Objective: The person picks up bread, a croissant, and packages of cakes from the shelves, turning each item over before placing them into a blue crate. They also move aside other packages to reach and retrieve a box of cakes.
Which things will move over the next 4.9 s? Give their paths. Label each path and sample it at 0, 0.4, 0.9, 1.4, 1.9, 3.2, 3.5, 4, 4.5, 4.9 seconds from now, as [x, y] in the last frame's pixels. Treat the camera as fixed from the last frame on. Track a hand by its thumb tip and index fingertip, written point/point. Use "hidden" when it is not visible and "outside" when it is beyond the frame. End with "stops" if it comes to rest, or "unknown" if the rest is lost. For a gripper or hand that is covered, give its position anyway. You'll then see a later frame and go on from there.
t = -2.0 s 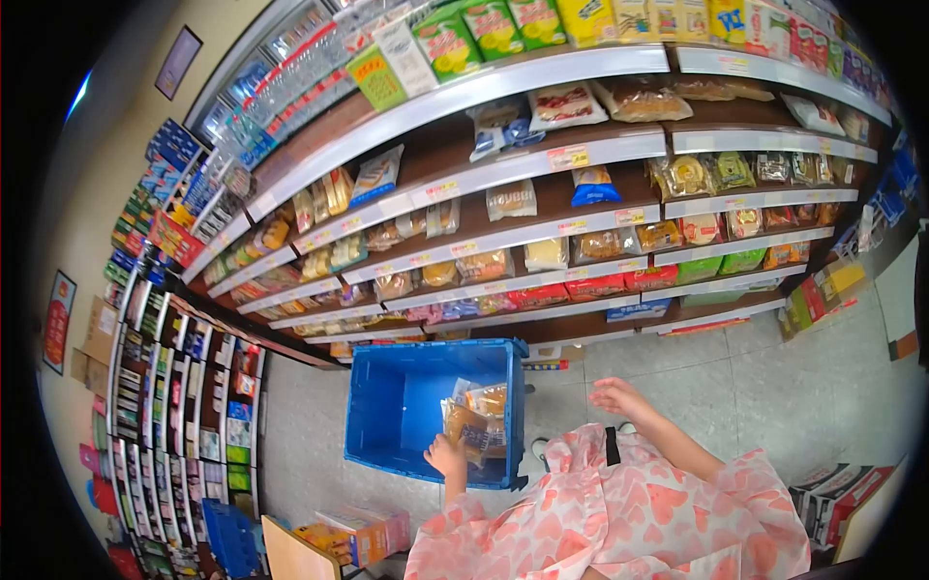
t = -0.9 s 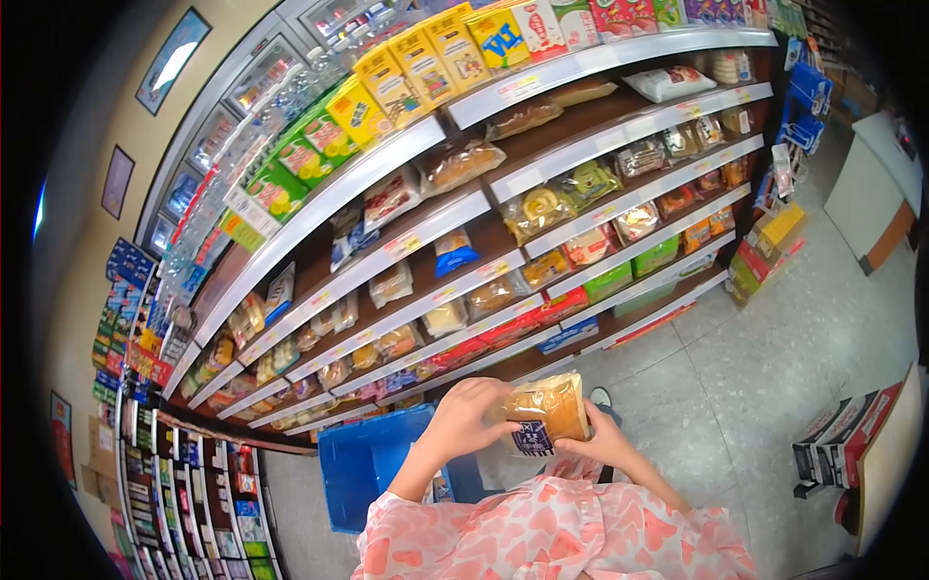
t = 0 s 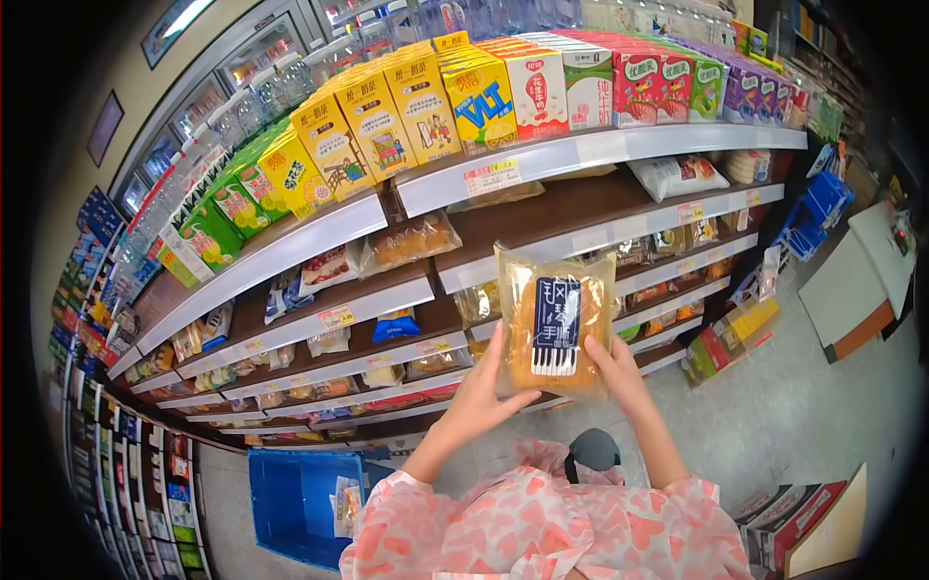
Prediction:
square bread pack with navy piano label: [555, 325] [532, 247] [512, 207] [511, 208] [512, 209] [505, 213] stops
left hand: [534, 398]/[497, 322] [529, 299]/[481, 240] [506, 227]/[472, 192] [504, 229]/[471, 190] [508, 230]/[488, 195] [494, 229]/[466, 191] [499, 238]/[474, 193] [533, 367]/[522, 336] [479, 479]/[467, 462] [409, 521]/[405, 515]
right hand: [585, 338]/[578, 327] [573, 261]/[579, 213] [551, 213]/[546, 172] [546, 213]/[547, 167] [552, 225]/[545, 172] [555, 221]/[546, 173] [553, 219]/[542, 177] [576, 204]/[570, 196] [475, 469]/[464, 466] [393, 523]/[381, 515]

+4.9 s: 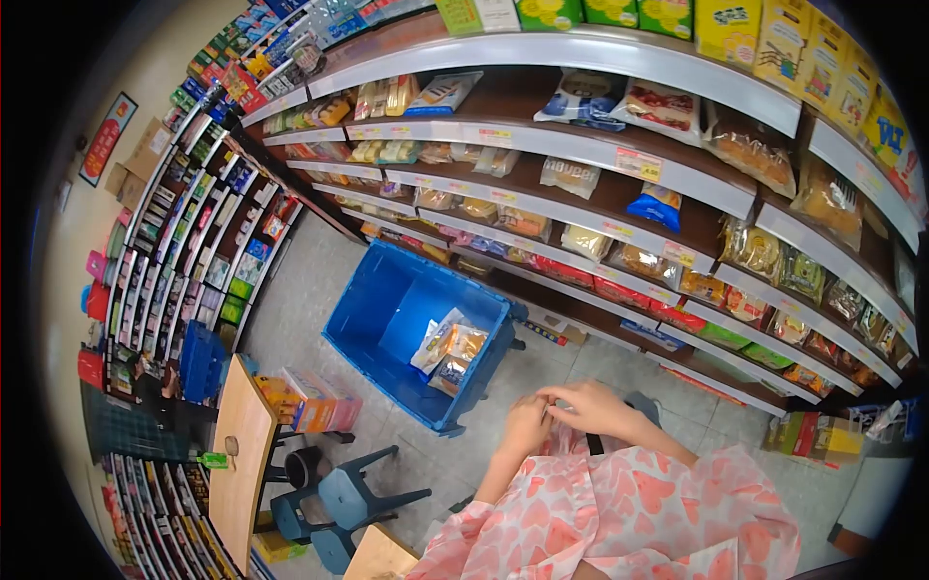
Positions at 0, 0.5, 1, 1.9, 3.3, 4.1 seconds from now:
white and orange bread pack: [464, 345] [464, 345] [464, 345] [475, 346] [460, 257] [660, 362]
left hand: [551, 411]/[549, 402] [540, 379]/[541, 373] [531, 330]/[532, 324] [474, 361]/[476, 367] [454, 278]/[459, 273] [628, 368]/[642, 363]
right hand: [553, 411]/[543, 394] [551, 378]/[542, 361] [541, 322]/[532, 310] [513, 347]/[520, 340] [551, 340]/[559, 315] [672, 401]/[678, 374]

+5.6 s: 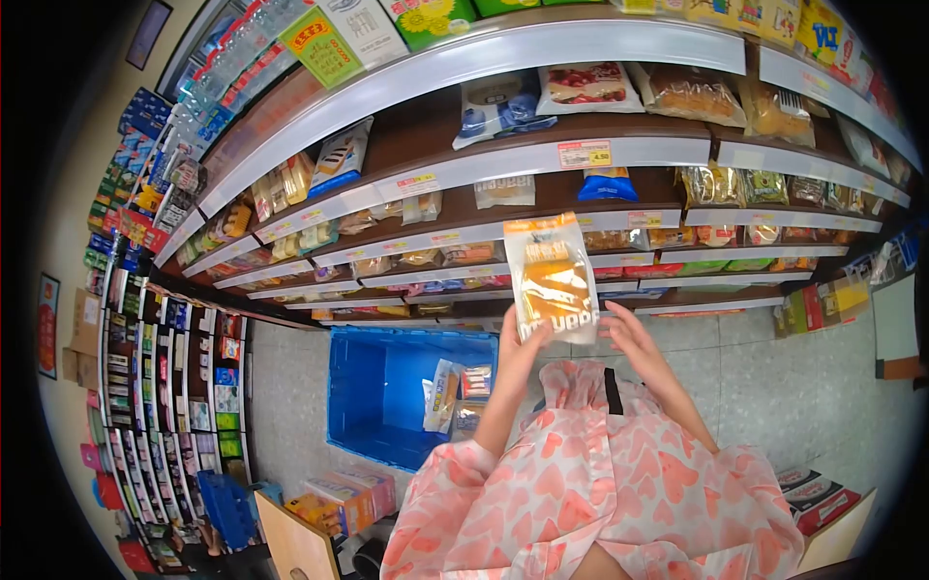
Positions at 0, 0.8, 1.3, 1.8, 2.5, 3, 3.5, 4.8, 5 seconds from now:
white and orange bread pack: [552, 278] [560, 182] stops
long bread roll in white wrapper: [443, 396] [443, 396] [443, 396] [443, 396] [443, 396] [443, 396] [441, 390] [445, 358] [477, 358]
left hand: [546, 323]/[530, 300] [550, 169]/[544, 164] [555, 183]/[537, 167] [552, 191]/[528, 169] [476, 374]/[462, 362] [462, 428]/[458, 428] [440, 411]/[432, 409] [427, 387]/[433, 368] [445, 392]/[451, 369]
right hand: [611, 331]/[608, 304] [603, 334]/[603, 313] [613, 347]/[609, 327] [662, 372]/[655, 352] [618, 390]/[608, 374] [520, 387]/[517, 375] [501, 397]/[498, 383] [478, 366]/[484, 365] [493, 352]/[484, 353]

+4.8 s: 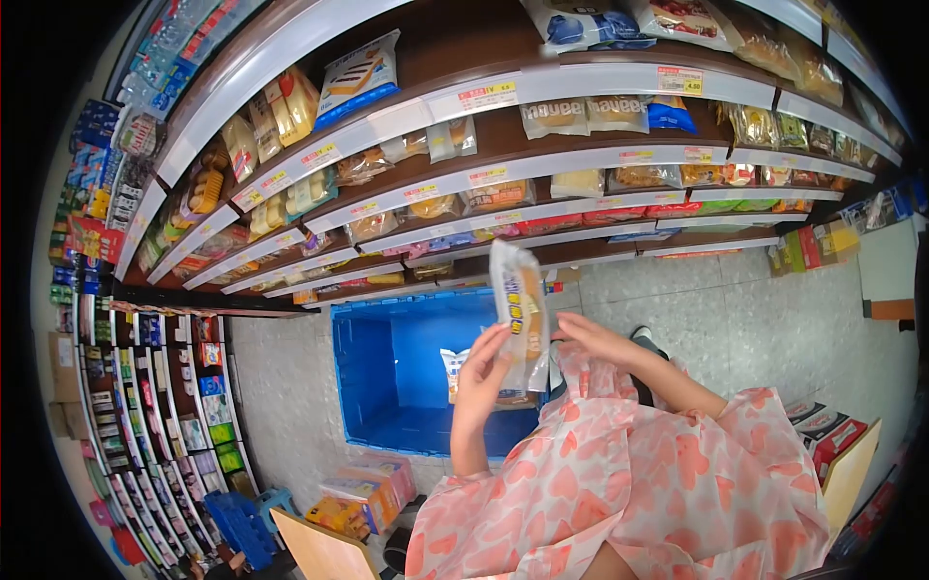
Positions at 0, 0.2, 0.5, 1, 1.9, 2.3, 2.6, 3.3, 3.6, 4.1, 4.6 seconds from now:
long bread roll in white wrapper: [521, 316] [560, 311] [581, 279] [555, 230] [498, 152] [497, 135] stops
square bread pack with navy piano label: [511, 386] [511, 386] [511, 386] [511, 386] [511, 386] [511, 386] [511, 386] [511, 386] [511, 386] [507, 386] [494, 375]
left hand: [510, 356]/[511, 332] [540, 358]/[541, 328] [562, 336]/[536, 299] [544, 286]/[544, 268] [486, 201]/[500, 202] [478, 155]/[501, 150] [490, 162]/[504, 153] [477, 358]/[481, 357] [500, 381]/[489, 381] [503, 394]/[498, 396] [493, 385]/[487, 388]
right hand: [562, 320]/[555, 320] [580, 300]/[558, 305] [602, 286]/[594, 273] [597, 258]/[590, 228] [611, 308]/[599, 296] [607, 316]/[595, 302] [612, 317]/[603, 304] [586, 350]/[577, 341] [576, 357]/[570, 344] [579, 364]/[572, 352] [581, 368]/[573, 351]

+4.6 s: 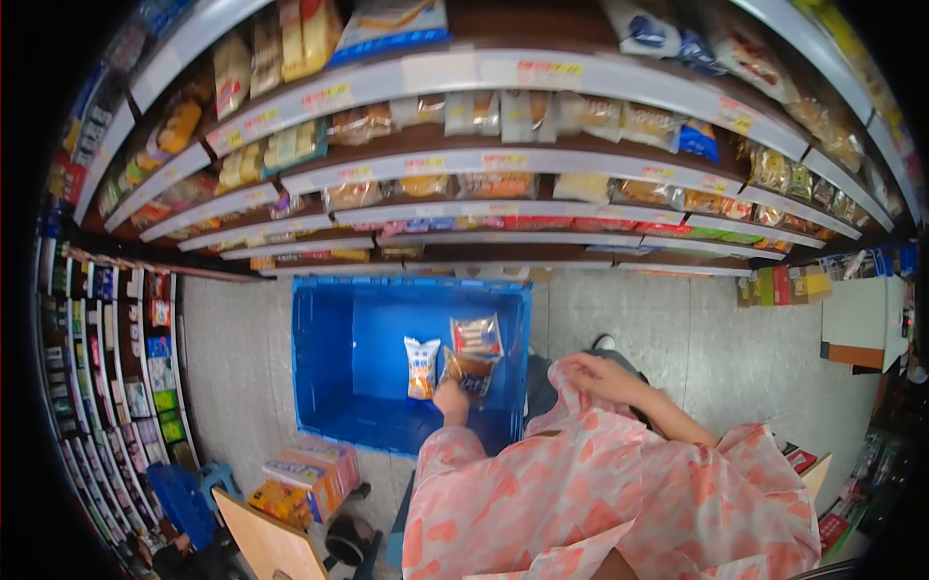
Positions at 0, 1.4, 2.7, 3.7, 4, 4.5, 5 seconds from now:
square bread pack with navy piano label: [467, 374] [824, 310] [860, 222] [875, 187] [870, 180] [871, 177] [861, 170]
left hand: [461, 383]/[454, 386] [801, 305]/[820, 276] [850, 244]/[850, 201] [872, 198]/[871, 167] [871, 188]/[872, 160] [871, 176]/[874, 155] [867, 177]/[874, 158]
right hand: [574, 380]/[565, 362] [811, 327]/[811, 274] [866, 244]/[858, 229] [891, 193]/[888, 176] [887, 179]/[882, 168] [893, 186]/[892, 170] [874, 186]/[881, 168]

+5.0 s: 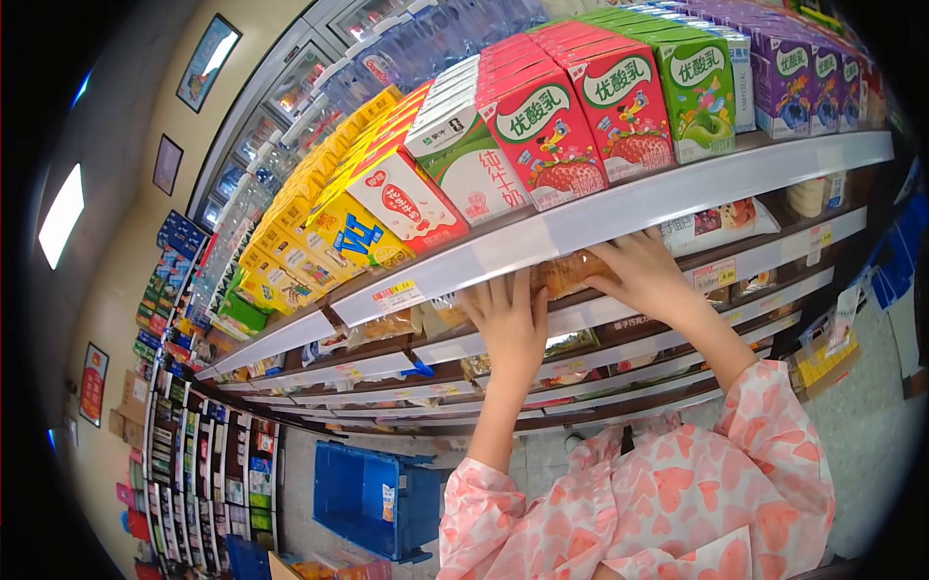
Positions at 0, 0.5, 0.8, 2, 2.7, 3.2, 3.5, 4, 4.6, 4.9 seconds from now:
left hand: [544, 292]/[519, 258] [542, 298]/[522, 257] [554, 342]/[536, 299] [536, 458]/[534, 448] [421, 507]/[417, 500] [394, 521]/[393, 517] [378, 508]/[379, 504] [359, 475]/[361, 473] [346, 479]/[347, 477] [364, 489]/[369, 489]
right hand: [593, 281]/[581, 237] [590, 291]/[572, 245] [594, 314]/[576, 273] [536, 463]/[524, 453] [410, 514]/[403, 506] [384, 528]/[378, 521] [370, 510]/[365, 504] [352, 474]/[347, 470] [339, 481]/[335, 472] [350, 492]/[349, 484]

